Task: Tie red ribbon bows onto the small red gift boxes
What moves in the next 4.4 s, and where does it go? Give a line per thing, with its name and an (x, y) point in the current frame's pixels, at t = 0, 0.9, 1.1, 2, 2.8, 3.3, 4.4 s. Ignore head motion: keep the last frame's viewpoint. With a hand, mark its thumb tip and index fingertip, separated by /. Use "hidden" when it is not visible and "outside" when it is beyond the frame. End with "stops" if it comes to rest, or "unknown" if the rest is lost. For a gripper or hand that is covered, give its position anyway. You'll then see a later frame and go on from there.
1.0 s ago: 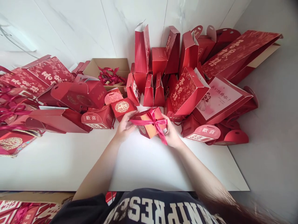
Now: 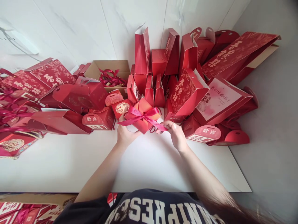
red hexagonal gift box with ribbon bow: (143, 117) (144, 118) (146, 123) (145, 117) (152, 123) (153, 122) (151, 120)
left hand: (145, 129)/(132, 115) (144, 135)/(137, 116) (138, 137)/(143, 121) (128, 121)/(151, 126) (152, 141)/(144, 120) (151, 136)/(140, 119) (136, 123)/(134, 124)
right hand: (169, 126)/(159, 129) (164, 125)/(163, 118) (166, 125)/(159, 116) (172, 119)/(167, 118) (164, 119)/(157, 120) (166, 118)/(156, 122) (162, 124)/(162, 114)

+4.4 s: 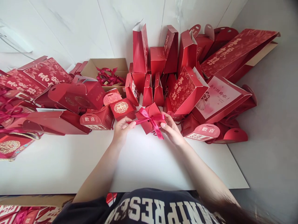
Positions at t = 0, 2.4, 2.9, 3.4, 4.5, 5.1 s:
red hexagonal gift box with ribbon bow: (150, 119) hidden hidden outside (29, 105) (29, 105)
small red gift box with gold emblem: (122, 110) (122, 110) (122, 110) (122, 110) (124, 113) (148, 125)
right hand: (162, 123)/(161, 113) (159, 125)/(156, 125) (157, 126)/(155, 126) (157, 126)/(155, 126) (156, 126)/(154, 126) (166, 121)/(164, 121)

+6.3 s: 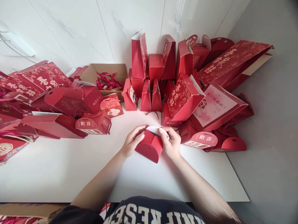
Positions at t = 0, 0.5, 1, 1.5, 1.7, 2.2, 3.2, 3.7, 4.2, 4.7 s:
small red gift box with gold emblem: (150, 144) (152, 150) (147, 146) (146, 147) (148, 141) (146, 130) (145, 129) (148, 133) (150, 135) (150, 138)
left hand: (143, 136)/(148, 126) (151, 159)/(151, 151) (146, 149)/(146, 140) (141, 153)/(139, 137) (137, 142)/(135, 131) (138, 133)/(137, 139) (135, 129)/(133, 131) (139, 135)/(131, 138) (147, 142)/(148, 132) (157, 150)/(150, 136)
right hand: (161, 131)/(159, 132) (159, 134)/(158, 133) (151, 148)/(143, 143) (148, 154)/(149, 146) (157, 141)/(157, 136) (163, 135)/(163, 122) (157, 140)/(152, 136) (164, 139)/(156, 134) (160, 138)/(156, 125) (160, 142)/(154, 126)

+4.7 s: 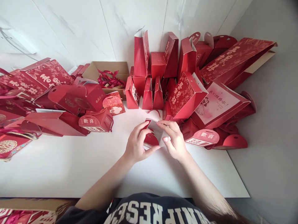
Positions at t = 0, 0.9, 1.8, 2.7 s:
small red gift box with gold emblem: (152, 134) (155, 131) (152, 132) (146, 132)
left hand: (159, 147)/(152, 133) (155, 146)/(149, 136) (148, 133)/(151, 122) (137, 121)/(143, 122)
right hand: (163, 138)/(157, 123) (170, 124)/(164, 117) (156, 132)/(153, 123) (145, 143)/(141, 134)

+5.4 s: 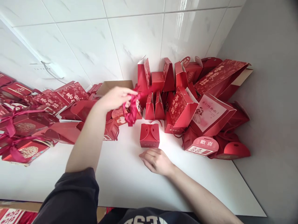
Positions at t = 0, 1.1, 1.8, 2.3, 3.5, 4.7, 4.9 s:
red satin ribbon: hidden (159, 124) (158, 132) (156, 137) (153, 130) (159, 124) (157, 125)
right hand: (144, 160)/(140, 158) (171, 117)/(175, 130) (166, 125)/(173, 133) (160, 123)/(168, 132) (157, 132)/(156, 134) (166, 122)/(153, 120) (163, 125)/(151, 127)

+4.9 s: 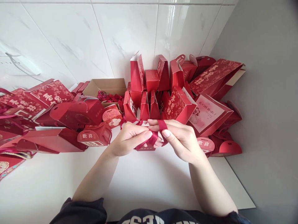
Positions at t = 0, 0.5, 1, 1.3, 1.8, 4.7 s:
red satin ribbon: (157, 131) (143, 126) (158, 134) (154, 132) (148, 127) (138, 129)
left hand: (152, 135)/(155, 149) (134, 117)/(146, 116) (157, 136)/(160, 148) (151, 128)/(160, 136) (144, 118)/(153, 121) (147, 126)/(145, 136)
right hand: (164, 131)/(151, 134) (149, 162)/(150, 165) (165, 124)/(155, 125) (161, 126)/(152, 128) (148, 153)/(146, 158) unknown

